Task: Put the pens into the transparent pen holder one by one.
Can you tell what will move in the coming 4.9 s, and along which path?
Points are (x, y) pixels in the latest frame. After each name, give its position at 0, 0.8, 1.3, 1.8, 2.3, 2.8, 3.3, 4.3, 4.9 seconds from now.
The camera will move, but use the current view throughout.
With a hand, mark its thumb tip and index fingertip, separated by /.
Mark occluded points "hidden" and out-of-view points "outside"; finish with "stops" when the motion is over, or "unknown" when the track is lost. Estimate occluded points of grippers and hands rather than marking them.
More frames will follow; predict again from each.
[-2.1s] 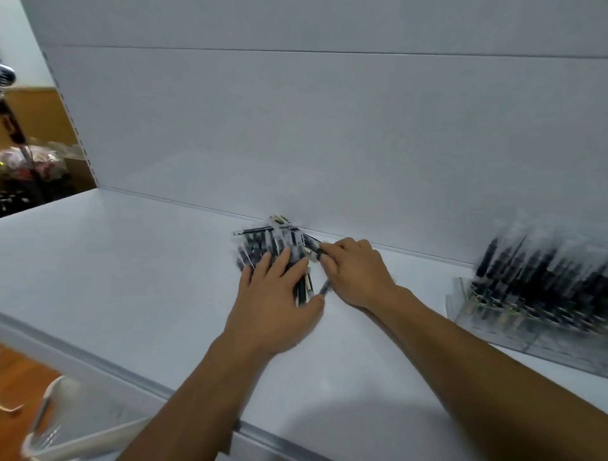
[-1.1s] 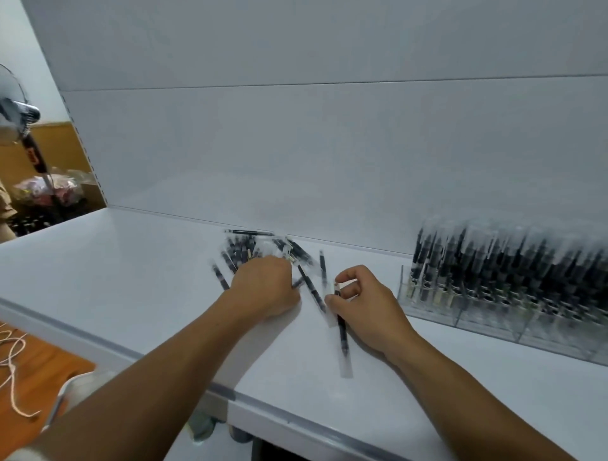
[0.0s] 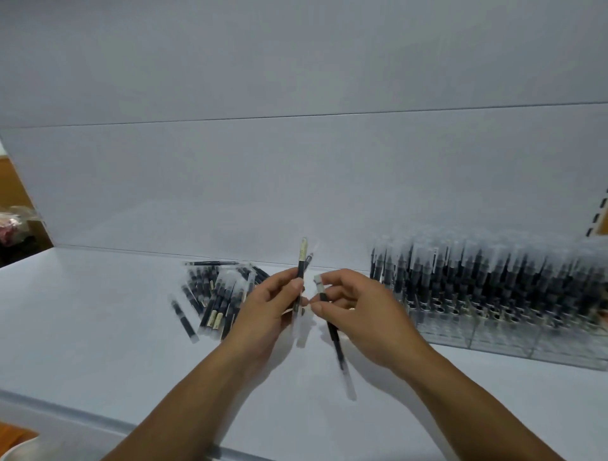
black pen with clear cap: (334, 337) (512, 324) (506, 316) (460, 256) (456, 281) (452, 285) hidden hidden hidden
black pen with clear cap: (300, 280) (427, 288) (416, 291) (417, 293) (424, 300) (427, 302) (425, 299) (446, 294) (468, 270)
black pen with clear cap: (298, 287) (420, 287) (408, 292) (409, 291) (419, 293) (421, 296) (419, 294) (425, 294) (423, 295)
left hand: (303, 283)/(307, 272) (427, 299)/(421, 275) (418, 300)/(417, 274) (417, 299)/(417, 276) (425, 304)/(424, 281) (426, 307)/(427, 284) (425, 306)/(423, 282) (425, 302)/(426, 281) (423, 305)/(427, 287)
right hand: (310, 302)/(313, 284) (507, 274)/(492, 269) (483, 310)/(477, 281) (441, 277)/(444, 272) (433, 280)/(450, 305) (431, 282)/(456, 305) (446, 290)/(445, 295) (455, 287)/(457, 265) (456, 278)/(464, 271)

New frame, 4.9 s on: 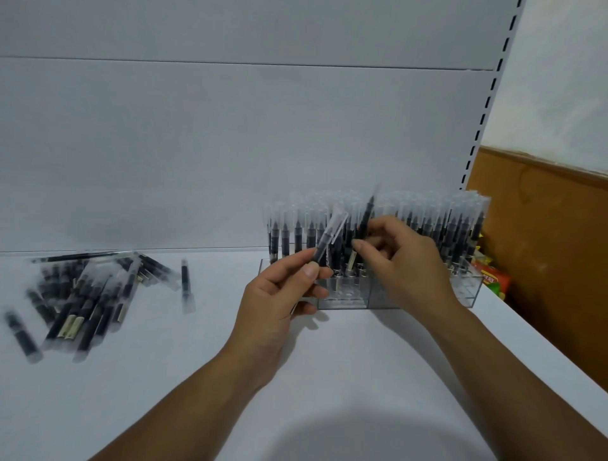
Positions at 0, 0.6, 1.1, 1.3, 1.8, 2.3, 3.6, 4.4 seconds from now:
black pen with clear cap: (362, 231) (353, 249) hidden hidden hidden hidden hidden hidden
black pen with clear cap: (316, 259) (319, 261) (391, 219) (390, 223) (371, 244) (367, 249) hidden hidden
black pen with clear cap: hidden hidden hidden hidden hidden hidden (140, 301) (204, 341)
left hand: (315, 270)/(320, 250) (319, 273)/(325, 251) (331, 287)/(331, 265) (328, 303)/(327, 275) (327, 304)/(327, 275) (325, 300)/(328, 272) (124, 317)/(117, 285) (173, 298)/(139, 320)
right hand: (352, 240)/(358, 232) (351, 237)/(355, 254) (407, 201)/(410, 208) (395, 210)/(401, 215) (356, 238)/(367, 236) (357, 243)/(376, 249) (136, 361)/(140, 308) (194, 326)/(185, 338)

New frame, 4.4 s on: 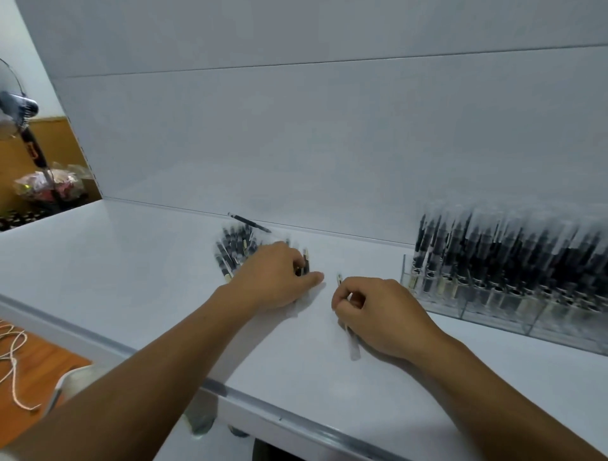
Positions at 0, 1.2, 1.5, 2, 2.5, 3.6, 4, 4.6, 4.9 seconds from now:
black pen with clear cap: (348, 317) (369, 264) (496, 278) outside (575, 263) hidden hidden hidden hidden
black pen with clear cap: hidden (345, 226) (447, 234) (544, 269) (543, 258) outside (582, 270) hidden hidden
black pen with clear cap: hidden (330, 239) (435, 267) (524, 300) (504, 278) (524, 294) (524, 292) (541, 297) (556, 299)
left hand: (322, 272)/(296, 284) (345, 235)/(350, 234) (458, 250)/(461, 241) (540, 284)/(562, 284) (536, 276)/(534, 273) (516, 254)/(568, 284) (516, 255)/(570, 287) (537, 261)/(583, 305) (554, 267)/(600, 311)
right hand: (341, 301)/(333, 309) (358, 261)/(359, 271) (483, 273)/(478, 276) outside (564, 254)/(576, 264) outside (567, 272)/(579, 267) (591, 274)/(569, 283) (592, 281)/(591, 263)

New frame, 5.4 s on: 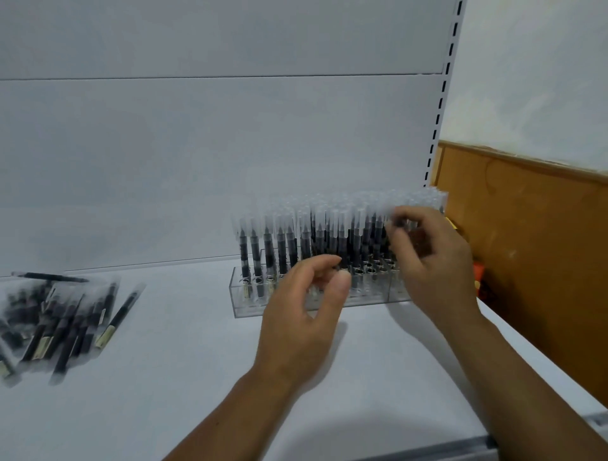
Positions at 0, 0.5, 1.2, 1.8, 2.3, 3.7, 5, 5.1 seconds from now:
black pen with clear cap: (399, 223) (383, 222) (368, 254) hidden hidden hidden hidden hidden
black pen with clear cap: (119, 318) (119, 318) (119, 318) (119, 318) (113, 317) (164, 354) (202, 346) (214, 334)
black pen with clear cap: hidden hidden hidden hidden hidden hidden (141, 314) (152, 300)
black pen with clear cap: hidden hidden hidden hidden hidden hidden (124, 324) (138, 315)
left hand: (339, 271)/(345, 262) (340, 306)/(334, 273) (338, 303)/(334, 270) (291, 289)/(292, 266) (90, 329)/(78, 298) (150, 301)/(130, 305) (151, 298)/(136, 319) (159, 285)/(146, 306)
right hand: (391, 226)/(386, 217) (370, 233)/(377, 222) (364, 245)/(368, 252) (344, 241)/(357, 269) (106, 296)/(102, 279) (142, 314)/(152, 313) (187, 335)/(187, 320) (203, 328)/(203, 311)

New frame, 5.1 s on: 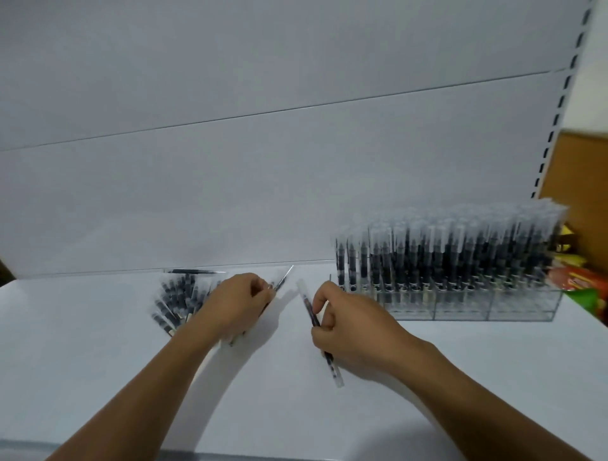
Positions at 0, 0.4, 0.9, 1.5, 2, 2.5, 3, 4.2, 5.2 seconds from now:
black pen with clear cap: (319, 333) (390, 321) (525, 279) (502, 238) (486, 270) (485, 271) hidden hidden hidden
black pen with clear cap: (266, 298) (360, 285) (482, 270) (470, 283) (476, 284) (473, 285) (477, 287) (504, 267) hidden
black pen with clear cap: (257, 309) (344, 295) (463, 282) (452, 293) (458, 293) (455, 295) (457, 295) (461, 290) (533, 234)
left hand: (271, 286)/(262, 302) (359, 280)/(357, 286) (481, 269)/(473, 269) (467, 283)/(459, 281) (471, 283)/(465, 278) (470, 285)/(460, 280) (471, 286)/(463, 279) (471, 293)/(468, 278) (469, 325)/(464, 288)
right hand: (312, 328)/(312, 313) (381, 319)/(386, 308) (514, 272)/(531, 261) (491, 241)/(503, 236) (477, 268)/(482, 271) (478, 262)/(482, 269) (477, 290)/(469, 285) (504, 263)/(500, 269) (537, 206)/(537, 214)

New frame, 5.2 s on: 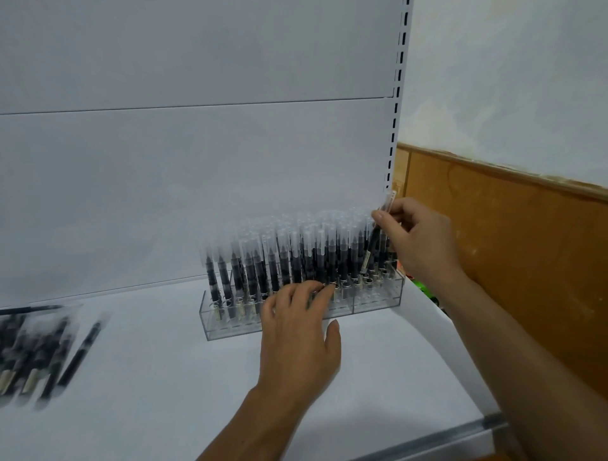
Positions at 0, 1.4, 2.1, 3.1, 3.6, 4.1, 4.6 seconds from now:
black pen with clear cap: (81, 355) (81, 355) (93, 348) (123, 344) (111, 330) (230, 309) (356, 289)
pair of black pens: hidden hidden hidden (79, 341) (67, 308) (177, 283) (324, 268)
left hand: (334, 322)/(330, 287) (187, 323)/(191, 295) (45, 366)/(53, 336) (86, 345)/(65, 356) (72, 309)/(78, 317) (179, 282)/(192, 272) (326, 282)/(334, 284)
right hand: (377, 210)/(379, 216) (246, 307)/(246, 308) (72, 361)/(95, 369) (117, 339)/(116, 333) (98, 322)/(105, 315) (222, 298)/(227, 295) (350, 281)/(354, 287)

